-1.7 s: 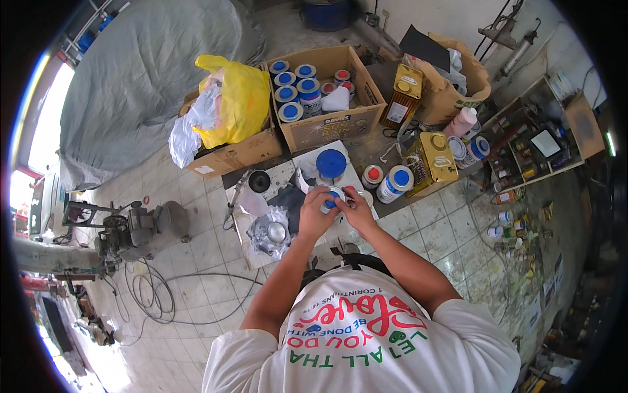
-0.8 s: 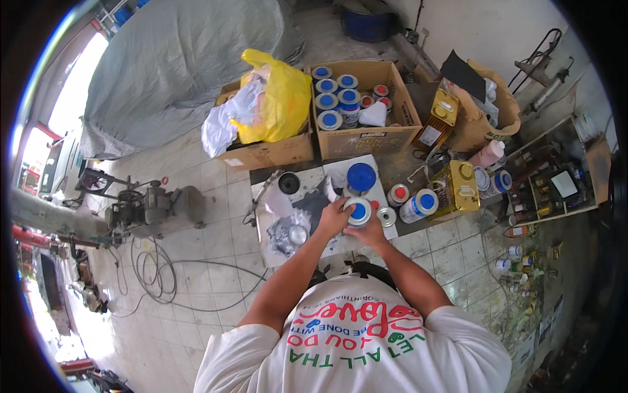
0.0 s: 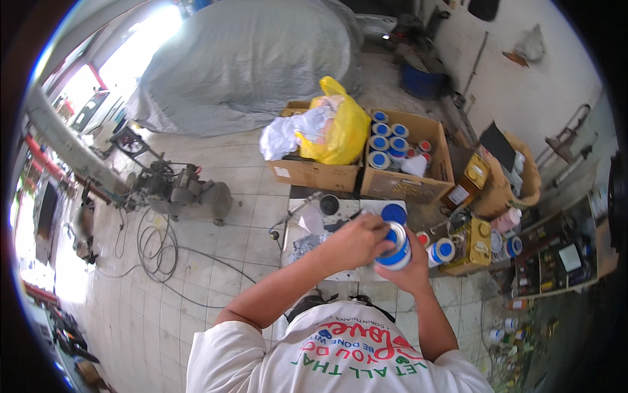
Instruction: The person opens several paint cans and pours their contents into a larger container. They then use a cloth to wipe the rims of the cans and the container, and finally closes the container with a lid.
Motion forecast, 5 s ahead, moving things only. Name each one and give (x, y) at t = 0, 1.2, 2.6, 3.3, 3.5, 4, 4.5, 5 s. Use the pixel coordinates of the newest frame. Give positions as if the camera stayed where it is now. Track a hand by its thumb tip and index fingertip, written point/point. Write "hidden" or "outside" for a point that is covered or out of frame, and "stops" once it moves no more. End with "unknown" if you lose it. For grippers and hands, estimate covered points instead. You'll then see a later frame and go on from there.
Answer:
tall blue and white paint can: (394, 248) (384, 276) (437, 295) (406, 267) (384, 268) (398, 258) (418, 285) (397, 289)
paint-stained grey-white rag: (308, 247) (308, 247) (308, 247) (315, 241) (341, 227) (380, 240) (375, 264) (396, 262)
small clear mixing cup: (323, 253) (323, 253) (356, 249) (357, 248) (357, 248) hidden hidden hidden
left hand: (389, 249)/(389, 232) (375, 275)/(385, 266) (354, 258)/(350, 240) (297, 232)/(305, 224) (319, 225)/(328, 210) (381, 251)/(388, 231) (391, 230)/(386, 232) (386, 284)/(402, 264)
right hand: (379, 266)/(400, 229) (375, 301)/(379, 255) (448, 290)/(449, 277) (422, 255)/(408, 247) (375, 282)/(389, 239) (381, 277)/(409, 234) (385, 267)/(397, 242) (384, 297)/(393, 258)

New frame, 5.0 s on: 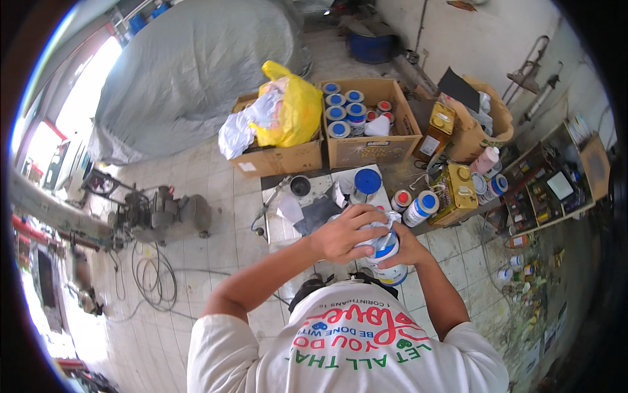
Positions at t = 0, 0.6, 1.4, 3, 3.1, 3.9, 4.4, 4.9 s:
tall blue and white paint can: (386, 253) (387, 245) (408, 209) (383, 216) (376, 217) (360, 210) (351, 222) (354, 228)
paint-stained grey-white rag: (377, 226) (374, 223) (324, 218) (331, 200) (327, 200) (328, 215) (322, 237) (324, 241)
left hand: (372, 250)/(383, 226) (375, 239)/(382, 211) (296, 192)/(313, 194) (309, 177)/(322, 176) (306, 177)/(319, 174) (312, 187)/(327, 182) (319, 199)/(337, 196) (322, 204)/(345, 201)
right hand: (376, 265)/(374, 223) (378, 256)/(379, 209) (416, 196)/(406, 187) (394, 199)/(383, 183) (384, 207)/(382, 186) (357, 186)/(373, 168) (354, 194)/(364, 160) (356, 197)/(367, 164)

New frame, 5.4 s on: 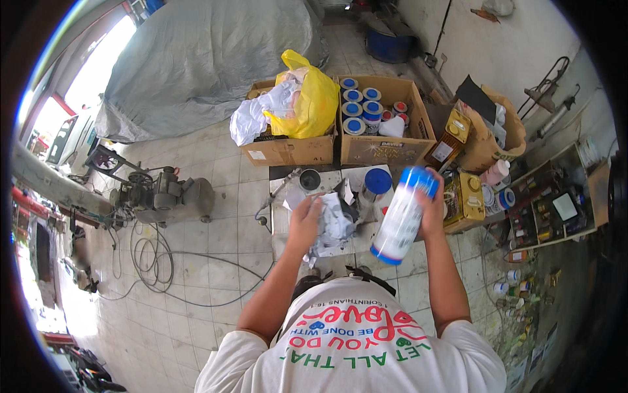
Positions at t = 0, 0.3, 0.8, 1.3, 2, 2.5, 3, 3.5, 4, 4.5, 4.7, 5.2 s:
tall blue and white paint can: (404, 216) (401, 213) (376, 210) (375, 214) (379, 211) (367, 228) (371, 231) (379, 223) (383, 205) (371, 203) (364, 209) (352, 214)
paint-stained grey-white rag: (332, 224) (321, 216) (318, 214) (312, 214) (316, 212) (314, 222) (314, 218) (324, 216) (319, 213) (316, 216) stops
left hand: (319, 198)/(323, 195) (306, 188)/(309, 188) (301, 179)/(308, 178) (290, 182)/(299, 181) (290, 186)/(297, 185) (291, 189)/(300, 187) (292, 187)/(305, 184) (301, 186)/(310, 183) (290, 182)/(299, 180) (293, 185)/(303, 181) (297, 184)/(306, 181) (292, 188)/(300, 186)
right hand: (425, 183)/(427, 171) (421, 190)/(418, 172) (389, 191)/(398, 150) (386, 194)/(391, 155) (405, 177)/(391, 166) (367, 205)/(381, 171) (382, 209)/(384, 179) (403, 184)/(394, 171) (410, 161)/(377, 167) (393, 159)/(360, 162) (393, 162)/(366, 159) (360, 192)/(380, 149)

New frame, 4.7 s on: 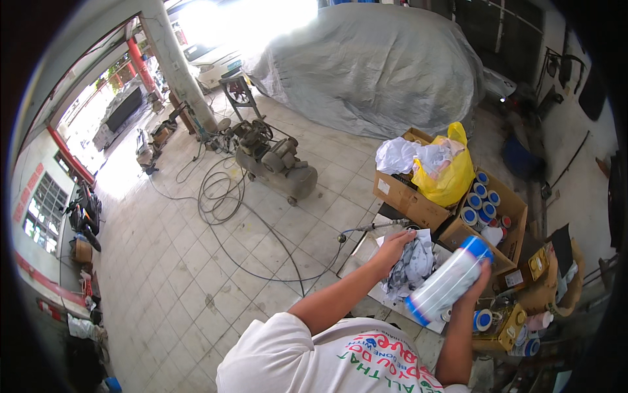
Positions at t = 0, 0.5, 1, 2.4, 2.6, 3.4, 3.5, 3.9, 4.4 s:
tall blue and white paint can: (448, 281) (445, 278) (449, 290) (451, 290) (447, 299) (453, 292) (453, 292) (456, 295) (452, 300)
paint-stained grey-white rag: (411, 264) (406, 265) (411, 267) (410, 263) (410, 262) (460, 263) (459, 263) (462, 269) (463, 273)
left hand: (414, 231)/(418, 234) (407, 232)/(411, 234) (413, 232)/(416, 237) (411, 230)/(418, 233) (410, 229)/(416, 233) (446, 289)/(465, 283) (447, 290)/(464, 284) (448, 294)/(468, 288) (452, 292)/(477, 285)
right hand: (491, 259)/(472, 246) (462, 266)/(490, 244) (444, 291)/(475, 265) (472, 278)/(478, 265) (471, 281)/(480, 265) (430, 301)/(465, 271) (429, 302)/(463, 273) (432, 301)/(467, 279) (431, 301)/(468, 283)

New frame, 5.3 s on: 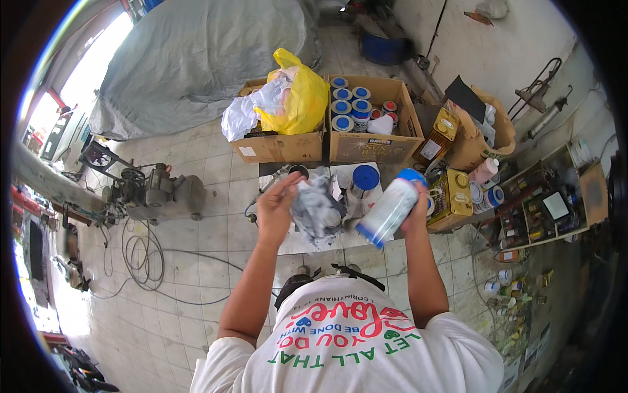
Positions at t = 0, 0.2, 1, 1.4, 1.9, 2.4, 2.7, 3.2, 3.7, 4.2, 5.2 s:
tall blue and white paint can: (391, 208) (382, 216) (368, 224) (360, 208) (374, 197) (393, 215) (395, 210) (380, 214) (370, 218) (364, 221) (375, 210)
paint-stained grey-white rag: (316, 208) (314, 211) (307, 203) (322, 196) (342, 217) (330, 203) (325, 210) (313, 206) (318, 207) stops
left hand: (295, 188)/(298, 177) (291, 194)/(295, 185) (289, 173)/(295, 166) (318, 170)/(325, 160) (346, 194)/(357, 182) (311, 177)/(315, 171) (304, 179)/(309, 173) (294, 177)/(297, 170) (299, 176)/(303, 169) stops
right hand: (408, 185)/(408, 177) (381, 195)/(393, 177) (387, 182)/(381, 179) (347, 223)/(366, 171) (357, 216)/(390, 167) (412, 190)/(415, 185) (417, 191)/(410, 176) (398, 184)/(399, 164) (387, 181)/(386, 169) (380, 180)/(381, 166) (388, 164)/(375, 155)

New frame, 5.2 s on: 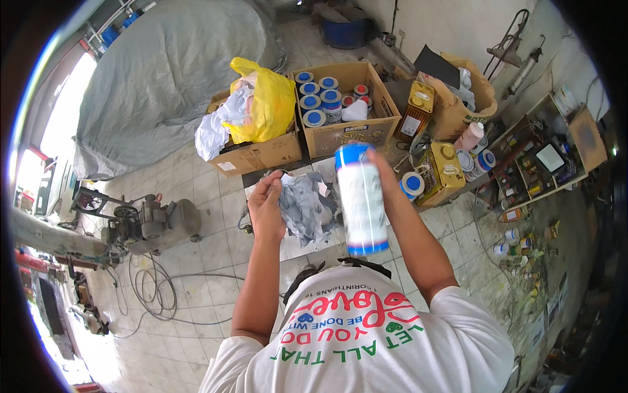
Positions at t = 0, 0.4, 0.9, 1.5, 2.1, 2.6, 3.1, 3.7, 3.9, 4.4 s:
tall blue and white paint can: (361, 199) (347, 194) (353, 187) stops
paint-stained grey-white rag: (306, 206) (301, 212) (318, 172) (320, 178) stops
spray gun with metal cup: (275, 175) (275, 175) (275, 175) (275, 175) (275, 175) (275, 175) (284, 179) (262, 204) (266, 224) (268, 233)
left hand: (276, 177)/(280, 171) (283, 190)/(286, 185) (297, 176)/(295, 166) (250, 206)/(249, 203) (311, 205)/(323, 191) (243, 165)/(243, 159) (269, 186)/(264, 186) (255, 215)/(254, 218) (264, 238)/(267, 247) (264, 242)/(266, 248)
right hand: (365, 149)/(351, 142) (336, 174)/(346, 146) (345, 193)/(362, 164) (343, 196)/(358, 167) (312, 165)/(318, 149) (316, 244)/(313, 241) (329, 252)/(326, 259) (358, 182)/(358, 175) (353, 160)/(343, 168) (411, 239)/(388, 249)

